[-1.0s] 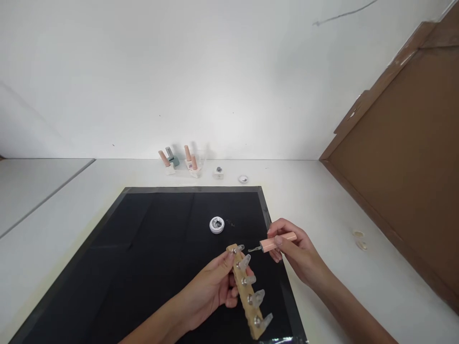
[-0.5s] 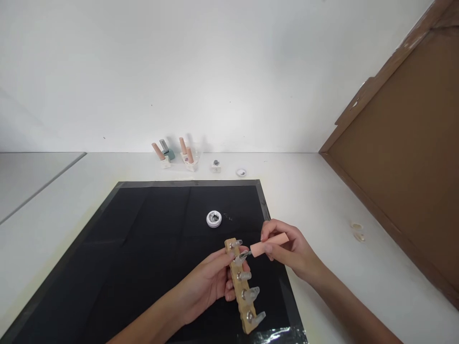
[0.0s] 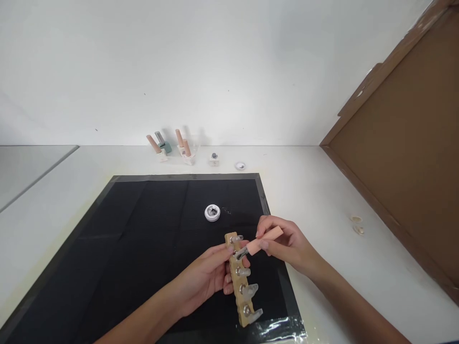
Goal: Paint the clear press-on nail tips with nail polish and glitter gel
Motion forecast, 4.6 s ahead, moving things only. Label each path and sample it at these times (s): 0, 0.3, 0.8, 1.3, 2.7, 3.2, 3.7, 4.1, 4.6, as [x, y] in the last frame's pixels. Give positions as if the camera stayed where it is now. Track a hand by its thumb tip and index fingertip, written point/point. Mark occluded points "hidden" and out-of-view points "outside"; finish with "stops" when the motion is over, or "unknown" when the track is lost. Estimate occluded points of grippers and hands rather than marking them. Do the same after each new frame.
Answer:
peach-handled nail polish brush: [263, 242] [265, 239] [274, 225] [272, 221] [269, 222] [267, 222] [268, 222] [269, 220] [229, 205]
wooden nail tip stand: [240, 279] [240, 278] [239, 267] [234, 271] stops
clear nail tip on metal peg: [242, 254] [242, 253] [238, 244] [226, 250] [226, 250] [227, 250] [225, 249] [203, 251] [169, 213]
left hand: [239, 243]/[251, 246] [239, 241]/[250, 244] [238, 248]/[230, 261] [226, 255]/[220, 263] [226, 252]/[221, 261] [227, 251]/[233, 247] [227, 249]/[231, 259] [206, 253]/[209, 255] [179, 217]/[178, 215]
right hand: [258, 241]/[259, 242] [260, 236]/[261, 238] [270, 218]/[269, 224] [269, 215]/[267, 221] [266, 214]/[264, 220] [265, 214]/[263, 221] [264, 214]/[263, 221] [265, 212]/[264, 219] [222, 205]/[225, 209]

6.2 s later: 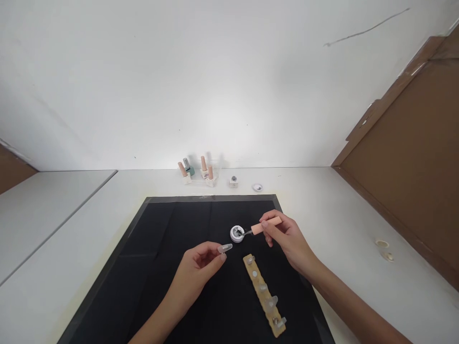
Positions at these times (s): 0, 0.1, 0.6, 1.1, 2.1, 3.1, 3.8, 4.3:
peach-handled nail polish brush: [264, 226] [267, 233] [260, 260] [267, 259] [260, 262] [263, 261] [264, 256] [261, 257]
clear nail tip on metal peg: [226, 248] [229, 253] [236, 272] [237, 272] [235, 267] stops
left hand: [229, 255]/[228, 255] [231, 260]/[230, 261] [236, 277]/[236, 283] [235, 277]/[238, 283] [228, 267]/[235, 268] [227, 266]/[235, 266] [228, 266]/[235, 267] [230, 266]/[235, 270]
right hand: [259, 220]/[260, 227] [263, 223]/[262, 232] [256, 261]/[254, 262] [261, 257]/[262, 262] [258, 264]/[255, 264] [264, 265]/[259, 267] [264, 258]/[261, 265] [263, 261]/[255, 266]

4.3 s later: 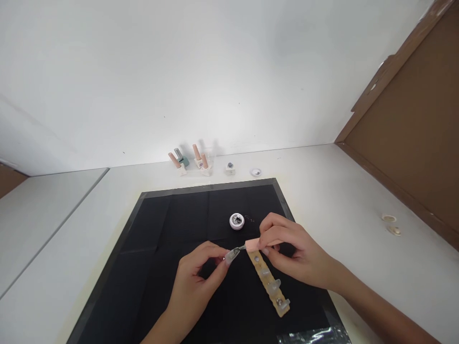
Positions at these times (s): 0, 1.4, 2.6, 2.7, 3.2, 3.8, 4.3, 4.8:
peach-handled nail polish brush: [261, 245] [257, 253] [265, 251] [264, 252] [266, 244] [266, 250] [267, 252] [267, 245]
clear nail tip on metal peg: [232, 256] [232, 254] [235, 258] [237, 260] [236, 260] [241, 262] [240, 264] [241, 268]
right hand: [264, 249]/[255, 256] [267, 253]/[253, 267] [263, 257]/[260, 254] [261, 257]/[257, 255] [264, 247]/[258, 252] [263, 255]/[258, 259] [263, 255]/[261, 257] [264, 247]/[262, 256]

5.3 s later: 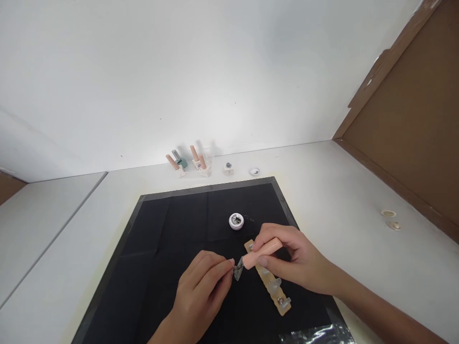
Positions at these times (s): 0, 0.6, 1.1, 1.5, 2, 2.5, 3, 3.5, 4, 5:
peach-handled nail polish brush: [260, 254] [260, 251] [256, 256] [257, 257] [257, 258] [256, 260] [255, 261] [263, 245] [265, 259] [266, 253]
right hand: [257, 259]/[254, 261] [261, 255]/[255, 253] [258, 258]/[252, 263] [259, 261]/[252, 257] [265, 263]/[255, 267] [267, 264]/[255, 275] [269, 259]/[263, 286] [270, 249]/[265, 260] [269, 260]/[267, 269] [267, 255]/[266, 264]

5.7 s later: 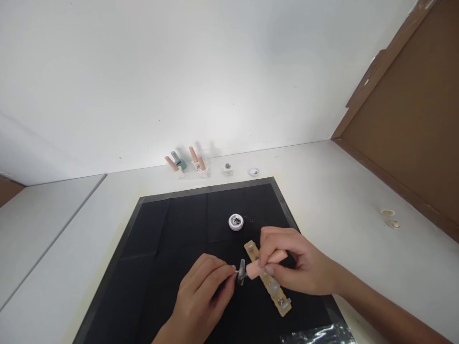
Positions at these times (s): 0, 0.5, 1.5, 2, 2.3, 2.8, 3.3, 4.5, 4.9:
peach-handled nail polish brush: [265, 264] [265, 263] [265, 248] [264, 249] [264, 250] [263, 257] [263, 254] [252, 257] [249, 259]
clear nail tip on metal peg: [241, 271] [241, 273] [238, 278] [239, 277] [239, 275] [239, 273] [239, 274] [226, 269] [219, 261]
left hand: [230, 269]/[239, 275] [230, 270]/[238, 276] [227, 275]/[235, 282] [227, 274]/[235, 280] [228, 273]/[236, 279] [229, 271]/[237, 277] [228, 272]/[237, 278] [235, 273]/[229, 284] [228, 265]/[226, 265]
right hand: [266, 263]/[266, 275] [266, 261]/[265, 273] [264, 246]/[263, 258] [265, 248]/[264, 259] [264, 249]/[263, 261] [263, 256]/[261, 266] [263, 253]/[262, 264] [255, 258]/[249, 259] [251, 264]/[252, 262]

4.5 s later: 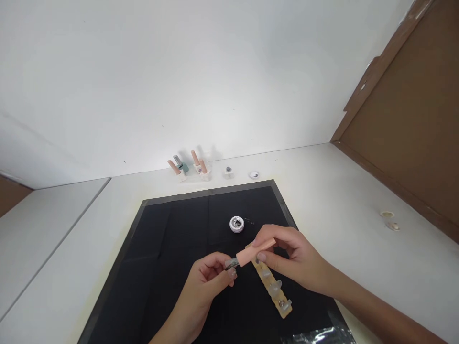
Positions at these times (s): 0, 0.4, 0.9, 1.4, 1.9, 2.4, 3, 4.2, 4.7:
peach-handled nail polish brush: [254, 252] [251, 255] [249, 256] [249, 256] [248, 256] [259, 247] [259, 250] [263, 242] [263, 243]
clear nail tip on metal peg: [230, 265] [224, 256] [224, 254] [226, 256] [227, 257] [224, 259] [231, 264] [232, 269] [239, 275]
left hand: [239, 268]/[233, 278] [232, 259]/[230, 261] [233, 256]/[233, 260] [232, 259]/[230, 269] [235, 260]/[234, 266] [233, 260]/[231, 269] [237, 265]/[234, 271] [239, 271]/[236, 278] [238, 276]/[241, 280]
right hand: [256, 254]/[251, 254] [253, 259]/[254, 257] [251, 260]/[257, 260] [252, 264]/[259, 264] [253, 262]/[260, 264] [261, 251]/[263, 249] [260, 254]/[260, 252] [262, 245]/[264, 243] [261, 243]/[263, 242]

